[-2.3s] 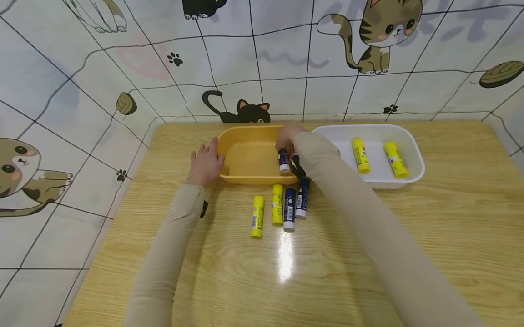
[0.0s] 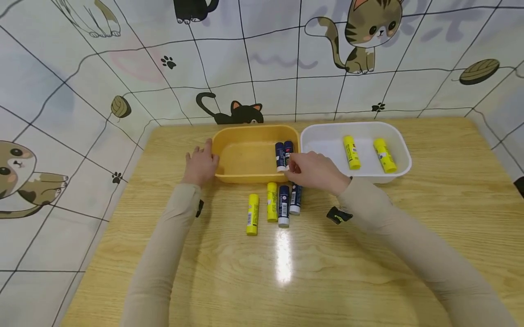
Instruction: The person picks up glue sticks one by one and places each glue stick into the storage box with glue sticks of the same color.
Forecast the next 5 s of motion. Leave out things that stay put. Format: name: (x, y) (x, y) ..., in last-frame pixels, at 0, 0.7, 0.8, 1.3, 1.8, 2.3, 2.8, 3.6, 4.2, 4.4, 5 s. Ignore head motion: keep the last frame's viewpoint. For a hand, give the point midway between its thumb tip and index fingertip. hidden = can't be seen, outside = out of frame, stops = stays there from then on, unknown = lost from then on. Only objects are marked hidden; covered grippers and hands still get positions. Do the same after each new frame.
dark blue glue stick: (296, 197) (295, 195) (296, 195) (300, 197) (305, 201) (297, 200) (285, 194) (274, 174) (268, 152) (268, 145) (271, 147)
right hand: (293, 176) (301, 197) (301, 197) (301, 194) (306, 200) (298, 200) (287, 193) (277, 174) (271, 151) (272, 144) (273, 143)

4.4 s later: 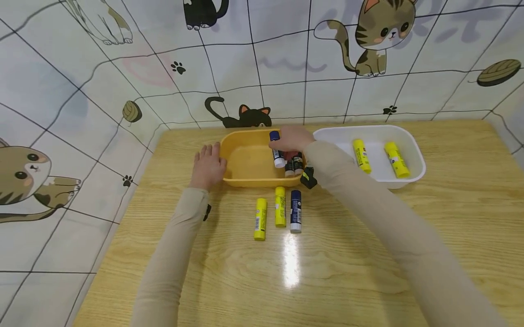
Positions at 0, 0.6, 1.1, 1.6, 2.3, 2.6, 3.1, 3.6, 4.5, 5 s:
dark blue glue stick: (277, 149) (279, 151) (278, 161) (279, 165) (270, 163) (266, 163) (273, 162) stops
right hand: (280, 148) (282, 147) (278, 151) (279, 154) (278, 150) (273, 151) (287, 157) (297, 171) (305, 207) (295, 209)

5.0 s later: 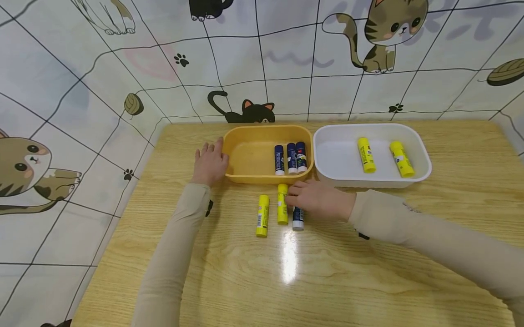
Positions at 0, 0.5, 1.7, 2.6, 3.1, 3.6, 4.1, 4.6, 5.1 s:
dark blue glue stick: (298, 213) (298, 215) (322, 216) (297, 185) (295, 168) (296, 171) (288, 166) (287, 169) (274, 161)
right hand: (298, 206) (296, 210) (323, 210) (300, 173) (299, 158) (299, 163) (289, 159) (286, 163) (290, 165)

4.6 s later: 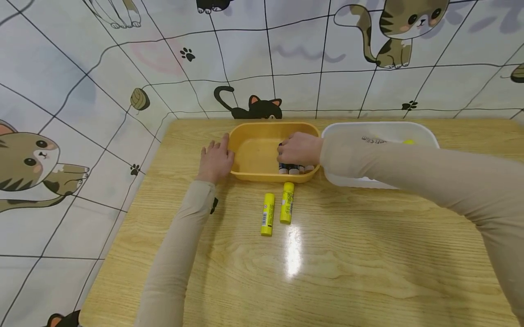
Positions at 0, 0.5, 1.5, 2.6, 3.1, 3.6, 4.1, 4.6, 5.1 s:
dark blue glue stick: (294, 167) (281, 159) (289, 159) stops
yellow glue stick: (287, 203) (287, 203) (287, 203) (286, 203) (289, 207) (293, 216) (302, 227) (308, 206) (337, 178)
right hand: (293, 161) (296, 164) (289, 184) (285, 208) (288, 211) (294, 222) (302, 232) (312, 213) (339, 182)

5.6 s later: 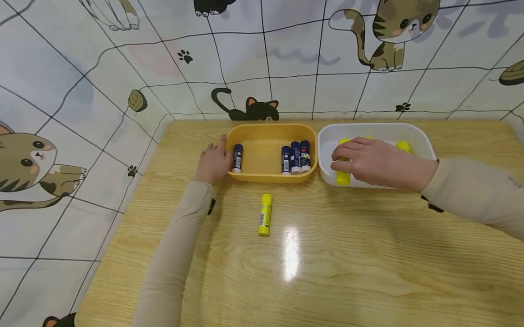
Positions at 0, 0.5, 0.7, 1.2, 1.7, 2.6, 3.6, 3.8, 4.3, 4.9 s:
yellow glue stick: (344, 163) (345, 148) (338, 148) (334, 158) (334, 167) hidden (357, 161) stops
right hand: (349, 169) (351, 153) (345, 155) (338, 164) (337, 167) (330, 166) (286, 205) (276, 207) (262, 217) (263, 220)

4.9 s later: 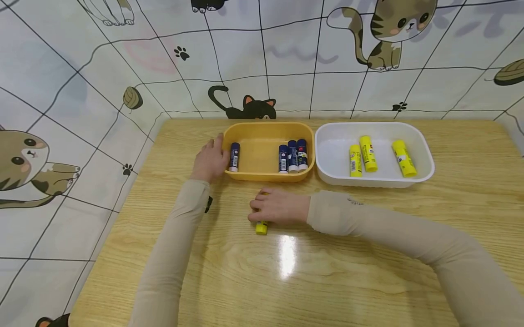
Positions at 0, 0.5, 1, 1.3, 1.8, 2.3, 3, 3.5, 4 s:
yellow glue stick: (262, 217) (270, 217) (275, 216) (277, 215) (284, 211) (289, 207) (312, 195) (327, 184) (342, 169)
right hand: (260, 219) (268, 218) (273, 217) (277, 216) (285, 212) (292, 206) (318, 195) (332, 181) (348, 168)

